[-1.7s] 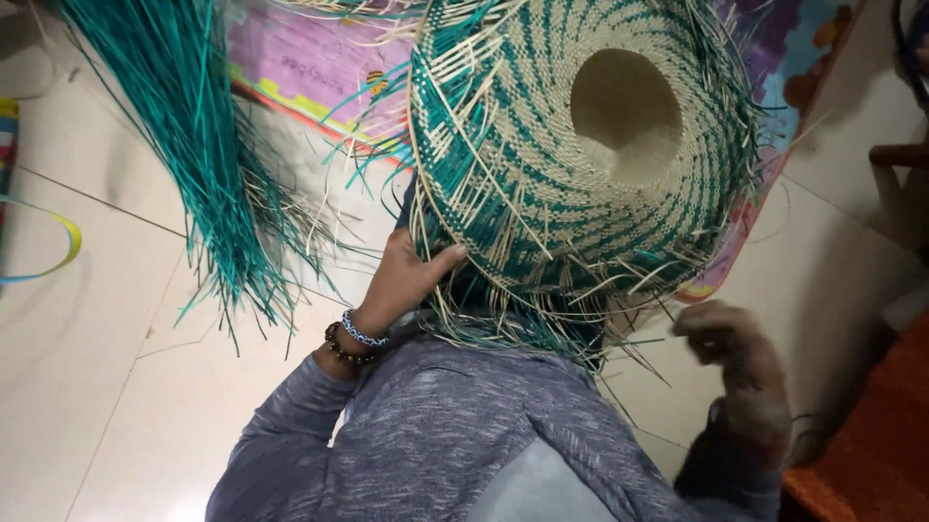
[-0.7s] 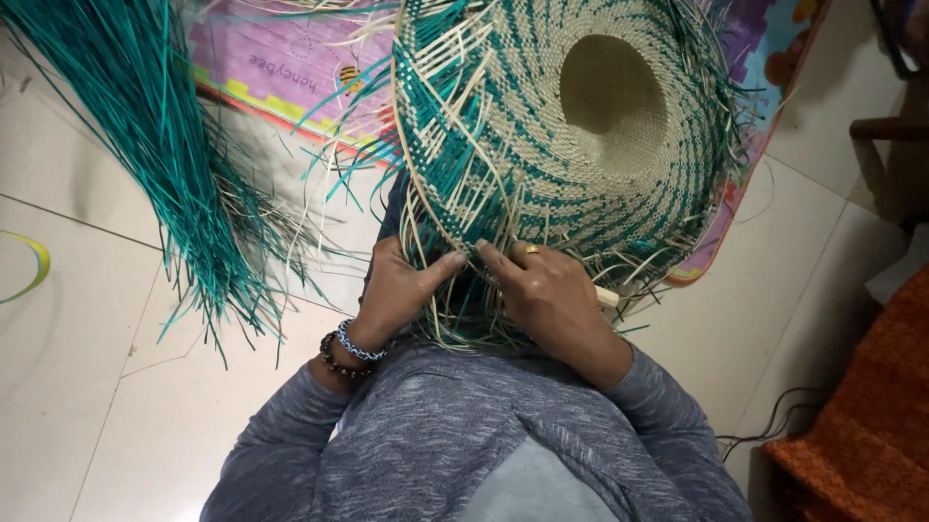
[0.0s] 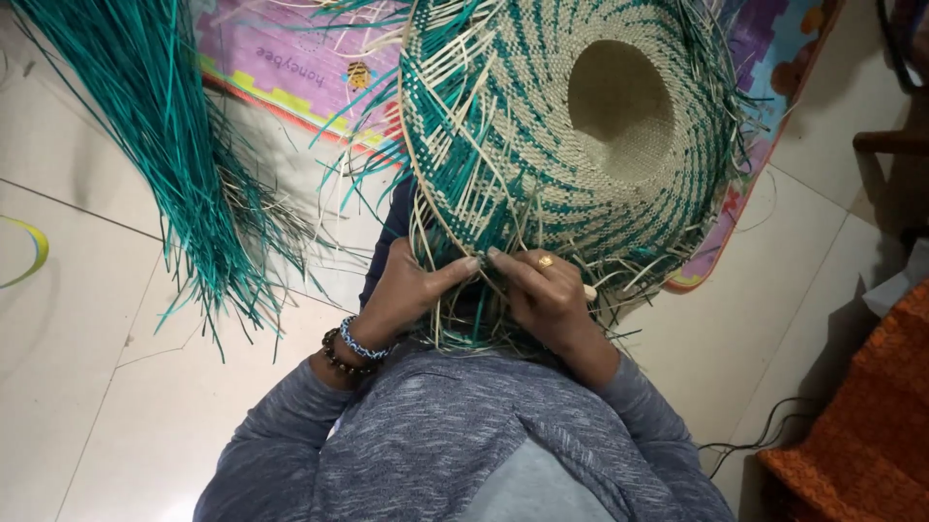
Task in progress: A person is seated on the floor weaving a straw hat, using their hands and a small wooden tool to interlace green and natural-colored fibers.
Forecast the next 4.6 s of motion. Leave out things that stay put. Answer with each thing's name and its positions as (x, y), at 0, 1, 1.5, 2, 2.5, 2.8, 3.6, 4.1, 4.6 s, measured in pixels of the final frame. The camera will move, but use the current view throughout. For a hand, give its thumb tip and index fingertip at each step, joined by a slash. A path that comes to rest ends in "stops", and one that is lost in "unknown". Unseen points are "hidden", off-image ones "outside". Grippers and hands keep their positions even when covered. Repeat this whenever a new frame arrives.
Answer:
left hand: (478, 267)/(472, 257) (478, 270)/(474, 263) (477, 270)/(467, 284) (479, 265)/(478, 258) (432, 283)/(403, 272) (452, 261)/(449, 257) (447, 254)/(442, 248) (444, 257)/(451, 256) (459, 263)/(457, 256)
right hand: (505, 265)/(492, 257) (507, 272)/(498, 263) (508, 265)/(501, 263) (492, 267)/(499, 266) (485, 274)/(495, 273) (483, 279)/(492, 280) (480, 283)/(489, 285) (485, 286)/(491, 284) (489, 283)/(495, 281)

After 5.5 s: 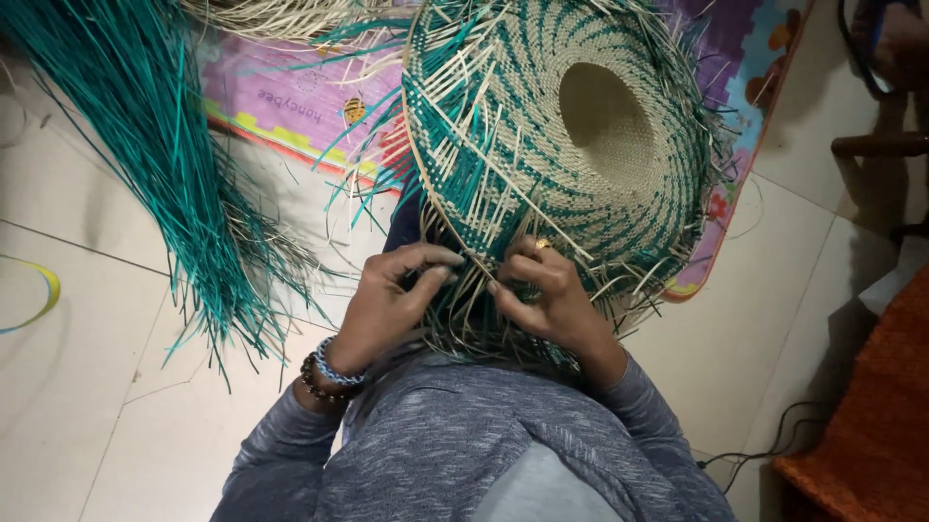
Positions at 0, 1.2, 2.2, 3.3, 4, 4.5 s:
left hand: (443, 269)/(456, 257) (433, 358)/(441, 356) (442, 258)/(453, 249) (442, 252)/(447, 249) (454, 250)/(454, 242) (455, 251)/(438, 247)
right hand: (491, 280)/(499, 288) (489, 276)/(498, 280) (489, 279)/(499, 287) (486, 284)/(498, 290) (486, 272)/(495, 261) (503, 273)/(480, 250)

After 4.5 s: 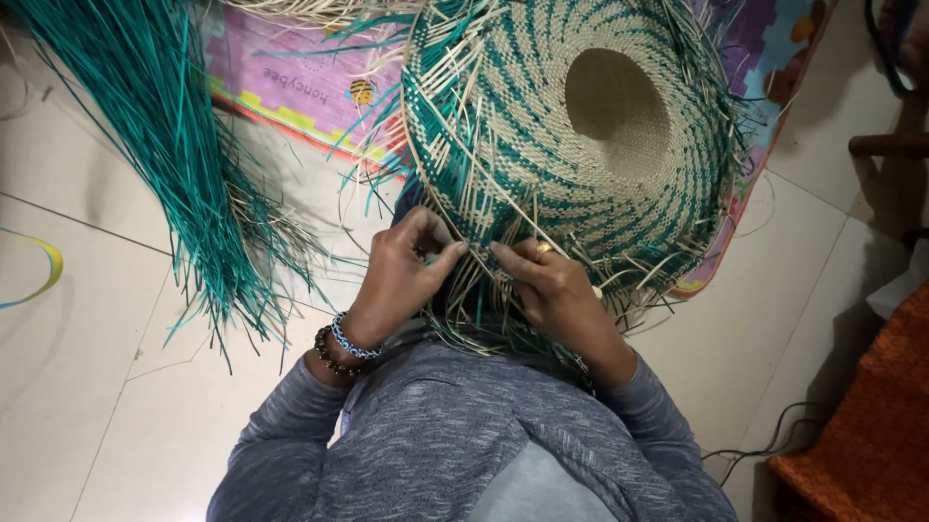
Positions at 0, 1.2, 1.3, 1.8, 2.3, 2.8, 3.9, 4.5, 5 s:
green and natural woven straw hat: (569, 142) (573, 127) (573, 126) (569, 122) (564, 120) (546, 131) stops
left hand: (462, 246)/(445, 241) (452, 219)/(438, 234) (451, 219)/(436, 233) (445, 213)/(433, 228) (428, 210)/(417, 219) (405, 214)/(395, 217) (453, 258)/(446, 250) (460, 249)/(449, 257) (449, 241)/(446, 260)
right hand: (511, 269)/(487, 245) (599, 285)/(564, 256) (612, 285)/(578, 255) (630, 277)/(599, 255) (614, 274)/(585, 254) (601, 297)/(572, 277) (522, 272)/(495, 258) (506, 271)/(473, 259) (507, 273)/(482, 259)

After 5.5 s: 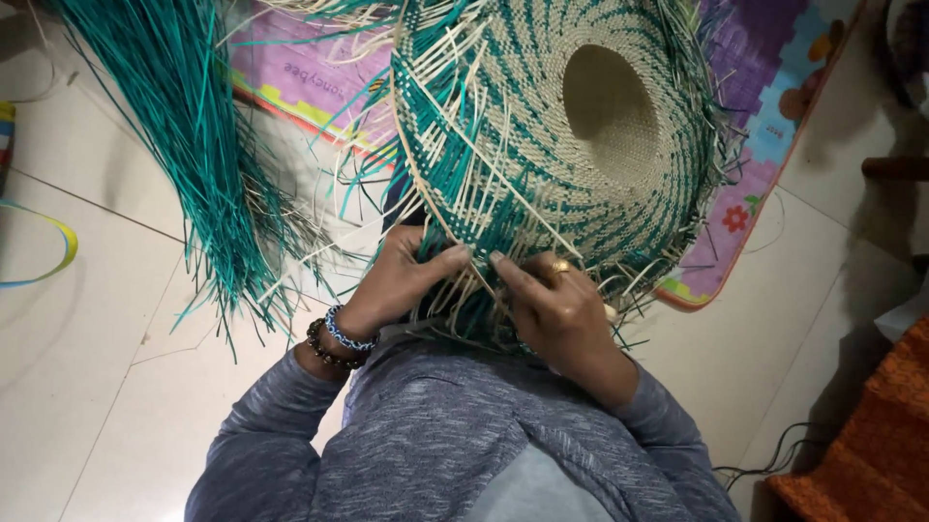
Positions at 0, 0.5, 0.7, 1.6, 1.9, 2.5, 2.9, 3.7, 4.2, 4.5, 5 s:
small wooden weaving tool: (608, 312) (585, 292) hidden hidden hidden hidden hidden hidden hidden (576, 286) (592, 296)
left hand: (462, 251)/(461, 265) (462, 253)/(461, 257) (458, 256)/(447, 261) (448, 277)/(468, 258) (450, 312)/(465, 308) (426, 334)/(429, 326) (443, 273)/(447, 261) (425, 262)/(435, 248) (453, 259)/(434, 260) (445, 243)/(435, 255) (437, 244)/(438, 244)
right hand: (514, 279)/(491, 264) (490, 271)/(483, 264) (489, 263)/(485, 260) (496, 268)/(498, 264) (495, 261)/(496, 261) (493, 261)/(495, 259) (493, 258)/(493, 258) (487, 265)/(491, 262) (479, 263)/(488, 261) (477, 264)/(483, 262) (479, 260)/(475, 249)

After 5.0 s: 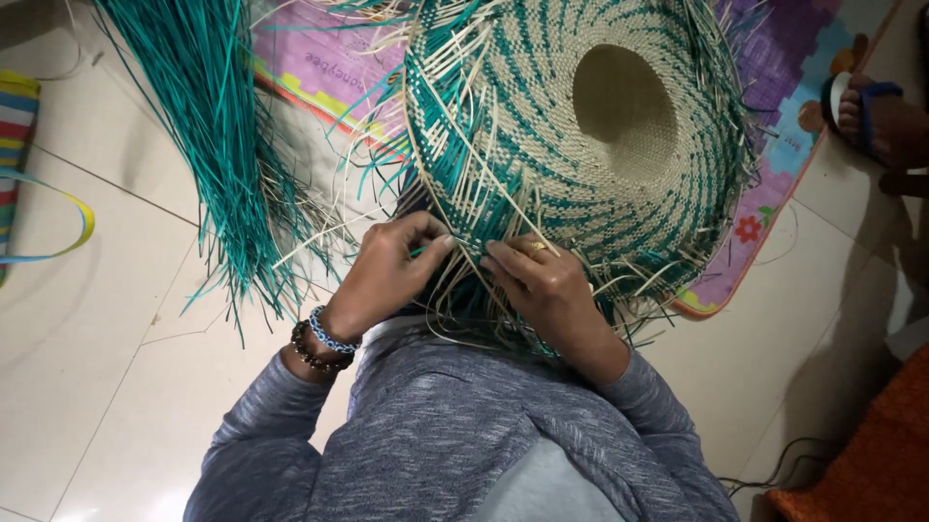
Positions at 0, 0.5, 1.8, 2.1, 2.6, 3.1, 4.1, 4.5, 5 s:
small wooden weaving tool: (603, 297) (619, 307) hidden hidden hidden hidden (625, 307) (630, 307) (615, 300)
left hand: (448, 240)/(448, 240) (437, 227)/(435, 244) (435, 253)/(435, 237) (430, 216)/(438, 227) (453, 212)/(438, 242) (453, 219)/(439, 242) (475, 260)/(474, 256) (475, 265)/(463, 254) (469, 254)/(457, 266)
right hand: (489, 257)/(486, 246) (521, 277)/(484, 238) (576, 297)/(539, 261) (577, 294)/(541, 265) (606, 297)/(569, 260) (639, 309)/(608, 285) (534, 285)/(501, 261) (528, 284)/(496, 248) (517, 278)/(488, 258)

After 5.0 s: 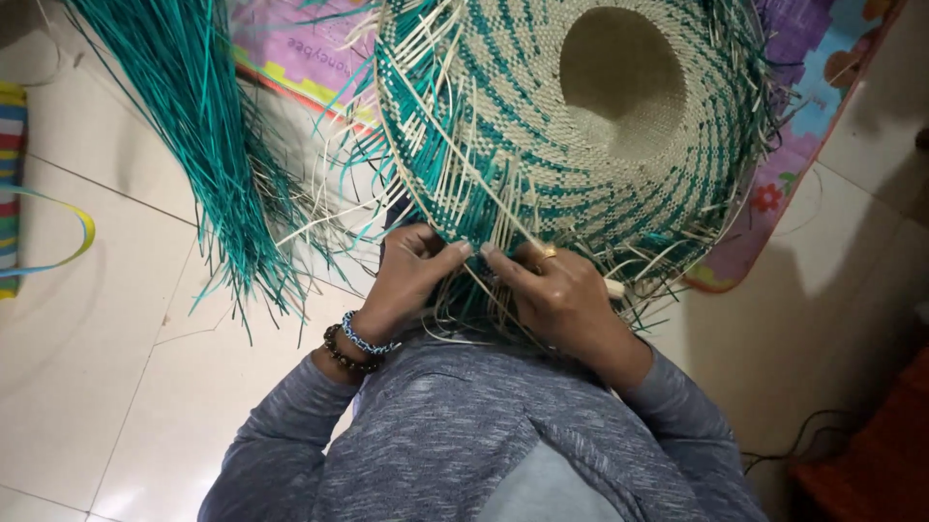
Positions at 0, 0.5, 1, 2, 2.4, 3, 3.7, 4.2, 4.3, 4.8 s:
small wooden weaving tool: (614, 289) (613, 282) (622, 303) (600, 280) (603, 281) (601, 274) (600, 275) hidden hidden hidden
left hand: (463, 248)/(452, 261) (459, 242)/(455, 262) (466, 246)/(464, 269) (439, 264)/(451, 251) (452, 271)/(466, 266) (422, 326)/(431, 322) (438, 294)/(439, 287) (445, 264)/(450, 254) (443, 263)/(449, 251) (478, 264)/(467, 248)
right hand: (512, 271)/(480, 252) (523, 265)/(490, 253) (517, 274)/(493, 257) (497, 261)/(500, 264) (499, 266)/(504, 266) (503, 257)/(502, 262) (497, 260)/(499, 261) stops

